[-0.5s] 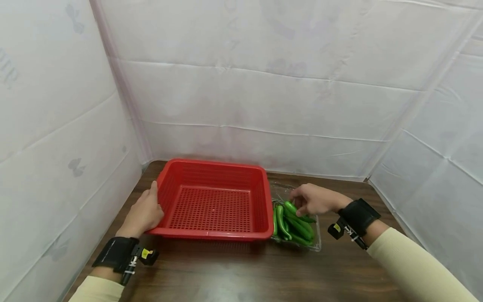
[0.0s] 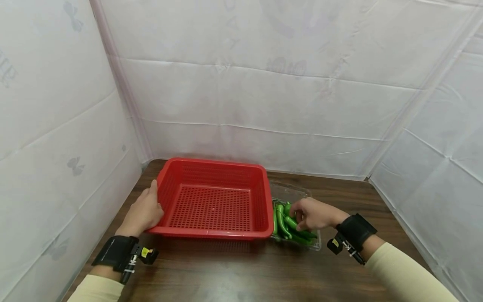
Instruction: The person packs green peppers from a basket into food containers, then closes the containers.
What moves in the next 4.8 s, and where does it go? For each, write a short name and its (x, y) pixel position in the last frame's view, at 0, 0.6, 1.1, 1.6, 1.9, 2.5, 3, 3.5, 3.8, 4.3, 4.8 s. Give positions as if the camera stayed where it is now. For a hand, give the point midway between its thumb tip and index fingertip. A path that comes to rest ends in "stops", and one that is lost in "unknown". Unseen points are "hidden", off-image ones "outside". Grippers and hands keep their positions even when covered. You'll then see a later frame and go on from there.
green pepper: (291, 222) (292, 228) (297, 228) (327, 230) stops
clear plastic clamshell container: (295, 220) (295, 220) (295, 220) (295, 220) (295, 220) (295, 219) (297, 224) (303, 223) (306, 225) stops
left hand: (147, 194) (148, 193) (148, 192) (148, 184) (155, 182) (264, 263) (264, 241) (271, 241) (274, 242) (273, 234) (275, 238)
right hand: (288, 225) (291, 231) (291, 231) (305, 201) (311, 196) (307, 188) (305, 185) (319, 182) (331, 218) (326, 243) (325, 248)

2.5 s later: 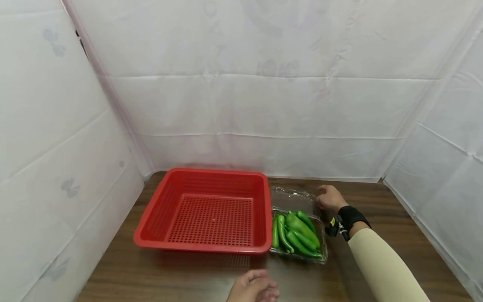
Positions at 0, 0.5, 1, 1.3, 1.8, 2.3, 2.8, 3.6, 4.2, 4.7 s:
clear plastic clamshell container: (297, 229) (297, 235) (301, 234) (304, 236) (305, 237) (305, 239) stops
left hand: (264, 277) (264, 253) (271, 253) (274, 254) (273, 246) (275, 249) (277, 256) (278, 259) (280, 258) (294, 275)
right hand: (313, 194) (310, 191) (323, 188) (335, 228) (332, 255) (331, 261) (331, 264) (331, 258) stops

